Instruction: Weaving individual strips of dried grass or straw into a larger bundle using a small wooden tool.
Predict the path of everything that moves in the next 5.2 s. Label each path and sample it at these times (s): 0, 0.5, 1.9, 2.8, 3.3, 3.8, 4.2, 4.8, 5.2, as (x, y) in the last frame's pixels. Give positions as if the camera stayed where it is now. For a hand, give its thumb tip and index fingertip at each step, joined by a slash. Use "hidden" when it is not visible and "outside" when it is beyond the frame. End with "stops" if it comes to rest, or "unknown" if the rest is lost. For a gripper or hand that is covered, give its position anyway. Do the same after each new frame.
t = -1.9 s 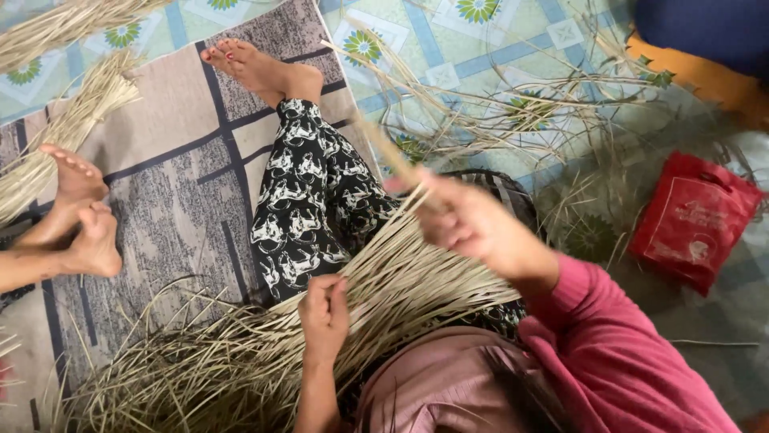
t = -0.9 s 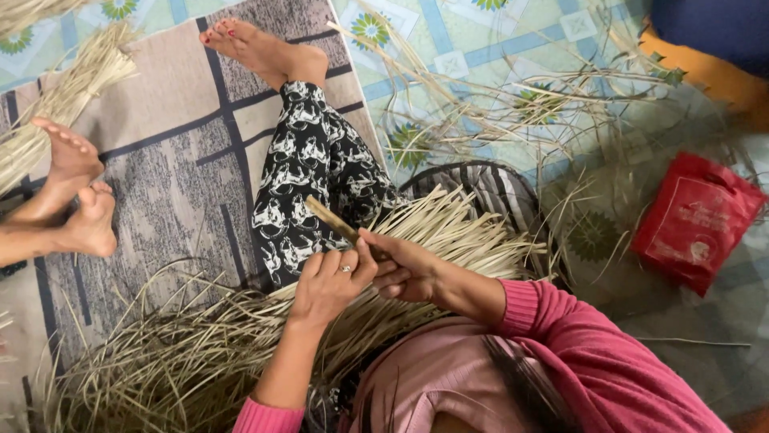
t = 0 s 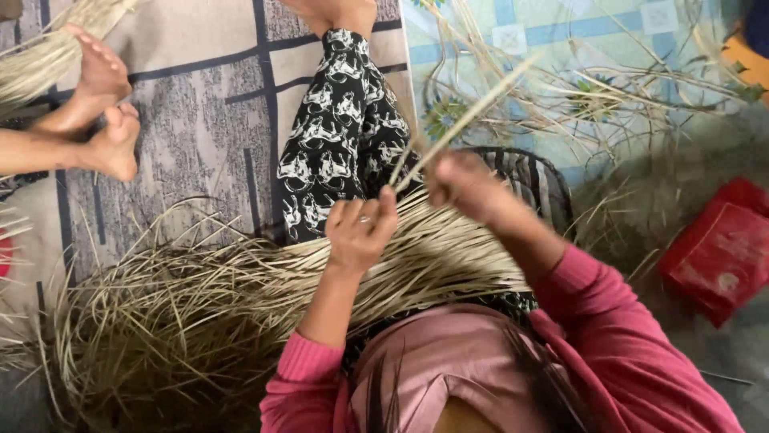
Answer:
flat wooden stick tool: (421, 150) (381, 150) (430, 122) (335, 207) (330, 220) (368, 193) (497, 103) (383, 188) (364, 194)
dried grass strip: (451, 132) (397, 190) (381, 217) (377, 230) (376, 230) (382, 237) (414, 191) (413, 160) (376, 226)
left hand: (382, 194)/(387, 192) (369, 203)/(375, 199) (300, 268)/(303, 274) (360, 257)/(372, 258) (361, 265)/(369, 275) (361, 255)/(363, 266) (308, 247)/(312, 261) (369, 200)/(366, 195) (373, 219)/(380, 220)
right hand: (435, 165)/(428, 201) (408, 160)/(385, 181) (461, 147)/(423, 155) (365, 236)/(347, 227) (366, 246)/(367, 257) (394, 210)/(374, 224) (516, 123)/(489, 130) (415, 202)/(416, 221) (382, 205)/(390, 235)

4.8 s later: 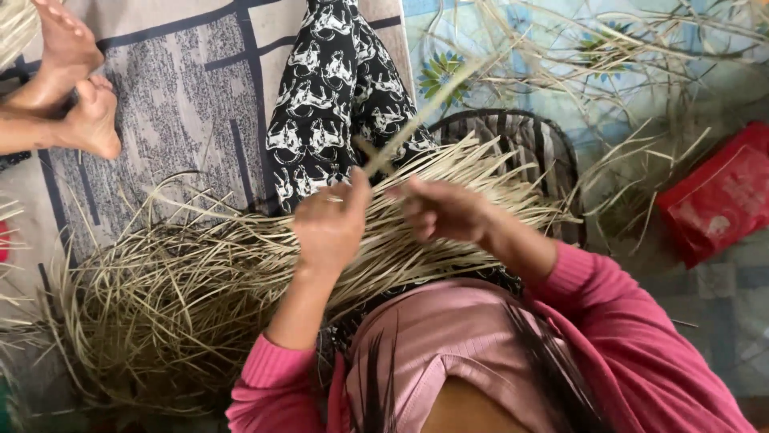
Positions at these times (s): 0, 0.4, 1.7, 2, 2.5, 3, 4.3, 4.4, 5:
flat wooden stick tool: (377, 160) (356, 167) (359, 161) (370, 151) (486, 86) (350, 167) (386, 169) (409, 153) (400, 151)
dried grass strip: (408, 129) (370, 201) (372, 200) (376, 193) (341, 163) (387, 197) (421, 203) (417, 205) (383, 113)
left hand: (362, 173)/(358, 168) (365, 195)/(373, 195) (372, 194)/(379, 196) (359, 208)/(362, 203) (319, 195)/(321, 201) (372, 222)/(376, 231) (410, 221)/(414, 232) (397, 218)/(403, 224) (103, 183)/(115, 186)
right hand: (411, 175)/(413, 195) (376, 179)/(385, 211) (379, 170)/(390, 206) (397, 163)/(386, 186) (534, 73)/(471, 95) (374, 206)/(375, 226) (422, 201)/(400, 192) (437, 185)/(414, 183) (741, 37)/(739, 68)

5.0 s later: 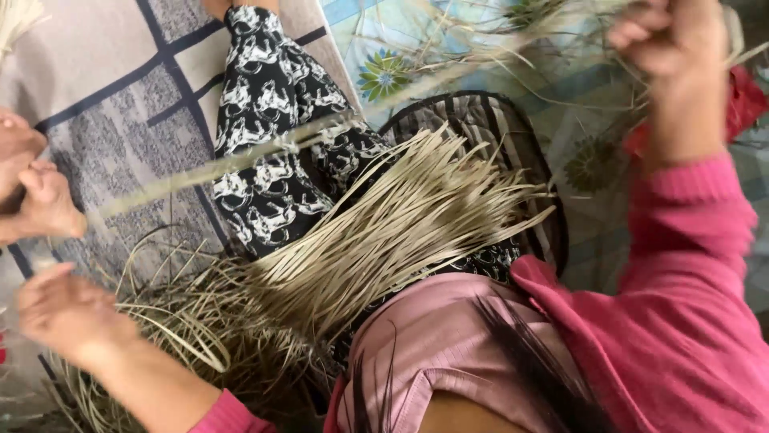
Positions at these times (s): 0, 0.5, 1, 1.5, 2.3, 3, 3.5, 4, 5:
flat wooden stick tool: (337, 168) (331, 167) (297, 156) (302, 150) (317, 156) (378, 62) (341, 148) (299, 169) (318, 118)
dried grass strip: (306, 135) (274, 108) (327, 188) (326, 183) (328, 153) (344, 149) (288, 131) (341, 189) (334, 197)
left hand: (48, 269)/(59, 270) (233, 160)/(214, 171) (316, 191)/(315, 198) (299, 188)/(307, 186) (300, 169)/(304, 171) (276, 200)/(279, 199) (273, 178)/(281, 194) (328, 224)/(337, 226) (219, 282)/(177, 259)
right hand: outside (346, 175)/(351, 195) (318, 177)/(327, 207) (332, 156)/(326, 178) (338, 144)/(337, 198) (394, 66)/(375, 78) (354, 178)/(335, 186) (323, 203)/(332, 222) (356, 154)/(327, 159)

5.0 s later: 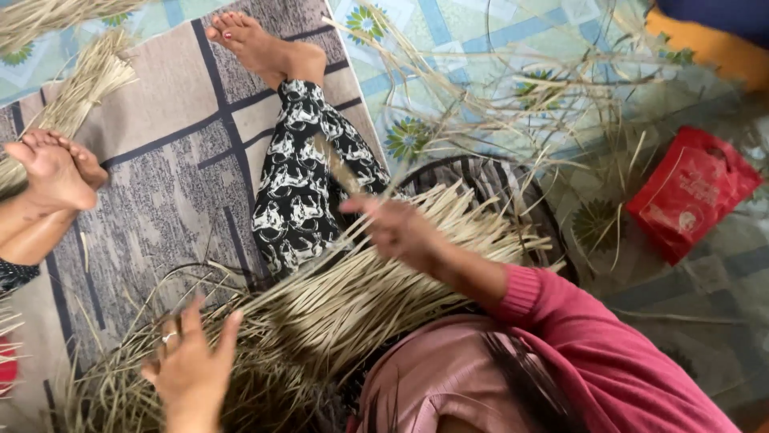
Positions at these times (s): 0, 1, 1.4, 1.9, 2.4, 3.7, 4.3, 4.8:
flat wooden stick tool: (341, 172) (305, 261) (366, 165) (346, 192) (327, 216) (349, 213) (359, 187) (356, 219)
dried grass strip: (348, 238) (343, 271) (357, 241) (300, 171) (351, 236) (369, 222) (364, 225) (327, 188)
left hand: (235, 313)/(198, 291) (338, 290)/(343, 292) (315, 295)/(322, 295) (286, 242)/(286, 241) (340, 243)/(344, 237) (357, 242)/(359, 239) (337, 244)/(345, 240) (308, 220)/(312, 229)
right hand: (371, 202)/(345, 206) (335, 266)/(354, 289) (397, 182)/(377, 189) (439, 67)/(412, 89) (350, 224)/(362, 242) (368, 215)/(368, 245) (386, 177)/(395, 185) (378, 234)/(365, 248)

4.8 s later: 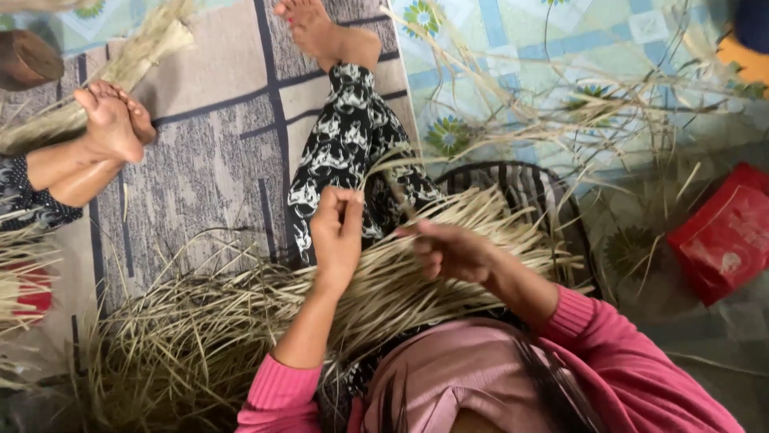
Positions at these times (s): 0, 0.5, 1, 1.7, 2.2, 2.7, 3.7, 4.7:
flat wooden stick tool: (402, 202) (363, 186) (459, 129) (359, 209) (371, 187) (344, 231) (522, 115) (380, 204)
dried grass strip: (382, 166) (393, 217) (392, 216) (369, 256) (404, 215) (384, 246) (417, 191) (407, 216)
left hand: (358, 193)/(360, 203) (383, 230)/(381, 241) (307, 280)/(310, 283) (351, 280)/(354, 283) (291, 271)/(271, 250) (382, 265)/(381, 274) (301, 248)/(306, 256) (394, 238)/(394, 234)
right hand: (421, 221)/(405, 232) (388, 215)/(391, 234) (474, 147)/(437, 149) (387, 218)/(371, 241) (393, 218)/(381, 209) (374, 254)/(361, 252) (538, 129)/(513, 124) (398, 221)/(407, 247)

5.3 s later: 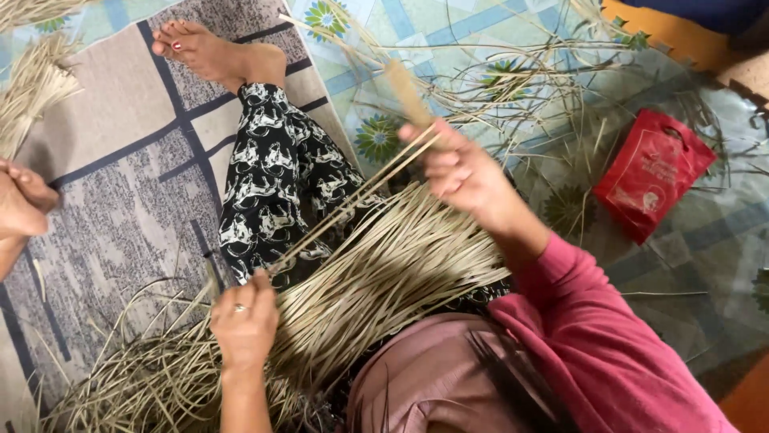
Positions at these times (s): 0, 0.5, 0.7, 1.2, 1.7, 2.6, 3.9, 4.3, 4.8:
flat wooden stick tool: (411, 101) (324, 250) (305, 230) (298, 223) (387, 110) (296, 213) (314, 210) (478, 81) (291, 234)
dried grass strip: (354, 201) (308, 210) (321, 231) (324, 264) (331, 222) (313, 261) (331, 260) (205, 291) (321, 254)
left hand: (255, 273)/(260, 276) (299, 235)/(303, 245) (313, 248)/(319, 256) (316, 277)/(321, 285) (232, 315)/(236, 312) (301, 289)/(310, 297) (311, 285)/(316, 288) (207, 309)/(202, 301) (303, 261)/(310, 266)
right hand: (436, 120)/(413, 114) (332, 250)/(327, 272) (321, 246)/(322, 270) (324, 231)/(318, 256) (414, 129)/(387, 145) (323, 223)/(310, 244) (347, 232)/(330, 239) (493, 110)/(461, 113) (316, 245)/(321, 268)

